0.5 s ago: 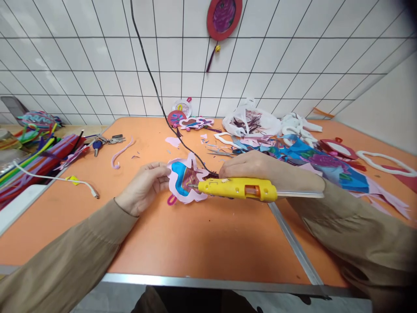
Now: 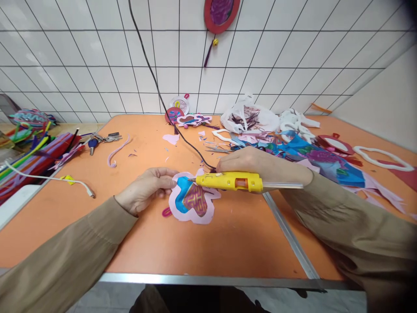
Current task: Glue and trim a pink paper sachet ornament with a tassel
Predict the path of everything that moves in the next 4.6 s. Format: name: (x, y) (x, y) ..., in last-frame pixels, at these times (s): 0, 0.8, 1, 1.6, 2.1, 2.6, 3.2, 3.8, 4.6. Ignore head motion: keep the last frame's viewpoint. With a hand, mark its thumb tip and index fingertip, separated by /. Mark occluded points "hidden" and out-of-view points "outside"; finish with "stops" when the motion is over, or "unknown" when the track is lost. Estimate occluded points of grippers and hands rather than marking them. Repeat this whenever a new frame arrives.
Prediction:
pink paper sachet ornament with tassel: (192, 199) (196, 216) (196, 219) (195, 218) (195, 218) stops
yellow hot glue gun: (228, 182) (238, 178) (238, 178) (237, 181) (230, 186) (228, 190) (230, 190) stops
left hand: (181, 183)/(183, 178) (194, 191)/(189, 189) (193, 193)/(184, 185) (190, 199)/(184, 193) (190, 200)/(185, 195) (190, 201)/(187, 196) (191, 202)/(187, 198) stops
right hand: (225, 183)/(229, 184) (229, 191)/(238, 187) (230, 191)/(236, 187) (230, 190)/(245, 187) (231, 188)/(240, 188) (228, 192)/(235, 190) (229, 192)/(239, 190) stops

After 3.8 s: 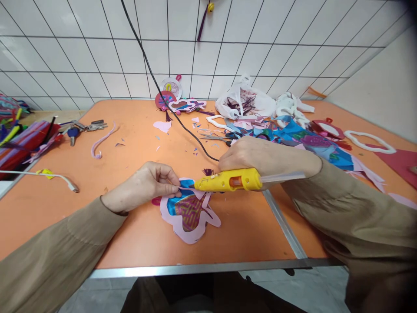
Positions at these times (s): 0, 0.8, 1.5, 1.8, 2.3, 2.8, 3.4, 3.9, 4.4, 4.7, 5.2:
pink paper sachet ornament with tassel: (188, 211) (189, 213) (187, 211) (185, 212) (184, 213) (180, 219) (179, 221) (183, 218) (183, 199) (185, 196) (186, 197)
yellow hot glue gun: (227, 181) (225, 181) (206, 166) (201, 161) (207, 155) stops
left hand: (184, 194)/(179, 190) (183, 194)/(181, 191) (184, 190)/(179, 187) (183, 185)/(180, 185) (182, 181)/(181, 187) (185, 186)/(183, 183) (184, 185)/(182, 183) (187, 179)/(175, 189) (180, 168)/(164, 186) (172, 157)/(162, 184) (180, 167)/(167, 186)

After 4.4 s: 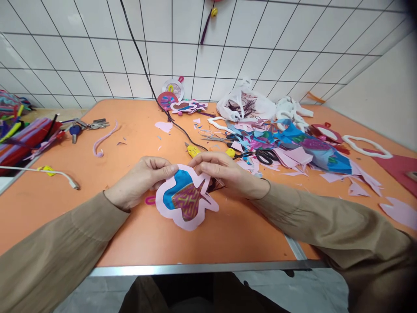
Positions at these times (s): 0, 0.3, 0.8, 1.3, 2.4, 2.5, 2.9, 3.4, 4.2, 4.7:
pink paper sachet ornament with tassel: (185, 197) (186, 195) (188, 195) (186, 196) (182, 205) (181, 205) (181, 208) stops
left hand: (183, 167)/(166, 184) (175, 156)/(164, 182) (182, 166)/(169, 185) (182, 168)/(171, 185) (189, 185)/(188, 189) (189, 185)/(187, 189) (189, 187)/(187, 190) (190, 192)/(187, 191) (190, 190)/(185, 193) (192, 185)/(181, 191)
right hand: (195, 169)/(190, 173) (192, 178)/(191, 170) (194, 177)/(187, 160) (194, 174)/(186, 161) (193, 180)/(181, 170) (192, 183)/(181, 171) (190, 192)/(176, 174) (194, 188)/(177, 177) (193, 186)/(180, 175) (194, 184)/(181, 166)

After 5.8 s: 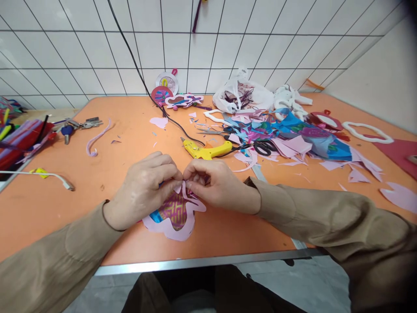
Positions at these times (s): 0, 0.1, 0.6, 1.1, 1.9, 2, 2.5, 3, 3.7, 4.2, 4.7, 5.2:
pink paper sachet ornament with tassel: (171, 210) (172, 211) (171, 217) (175, 219) (177, 218) (177, 219) (178, 218) (178, 219) stops
left hand: (178, 176)/(179, 184) (179, 177)/(180, 184) (180, 178)/(180, 189) (176, 180)/(179, 192) (181, 182)/(183, 188) (181, 182)/(181, 191) (180, 186)/(180, 196) (179, 187)/(179, 190) (180, 188)/(173, 191) (181, 187)/(173, 195) (183, 184)/(176, 190) (181, 185)/(176, 191)

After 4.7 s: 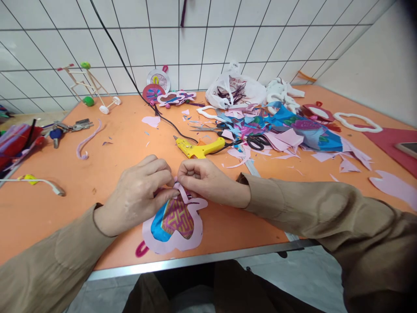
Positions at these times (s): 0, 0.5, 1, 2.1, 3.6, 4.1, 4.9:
pink paper sachet ornament with tassel: (174, 220) (174, 221) (177, 222) (178, 219) (175, 218) (175, 215) (176, 210)
left hand: (175, 184)/(169, 191) (174, 185)/(169, 191) (176, 187)/(171, 194) (178, 193)/(171, 196) (180, 186)/(167, 199) (183, 190)/(170, 199) (183, 181)/(170, 194)
right hand: (179, 181)/(183, 185) (179, 181)/(183, 185) (178, 182)/(183, 185) (181, 179)/(184, 183) (177, 182)/(170, 167) stops

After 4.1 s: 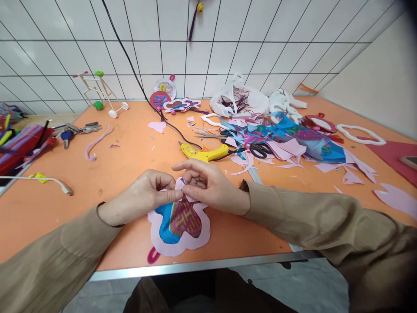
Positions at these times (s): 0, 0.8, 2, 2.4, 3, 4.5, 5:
pink paper sachet ornament with tassel: (179, 218) (181, 214) (175, 178) (183, 189) (186, 197) (170, 175) (172, 130)
yellow hot glue gun: (202, 154) (202, 154) (202, 154) (202, 154) (202, 154) (212, 121) (332, 28)
left hand: (188, 194)/(174, 202) (189, 185)/(174, 198) (166, 163)/(172, 167) (176, 177)/(177, 184) (185, 178)/(186, 185) (167, 163)/(166, 170) (164, 114)/(161, 126)
right hand: (181, 188)/(174, 171) (185, 188)/(174, 170) (193, 168)/(192, 147) (190, 176)/(189, 156) (187, 179)/(183, 162) (208, 133)/(199, 121) (301, 54)/(249, 65)

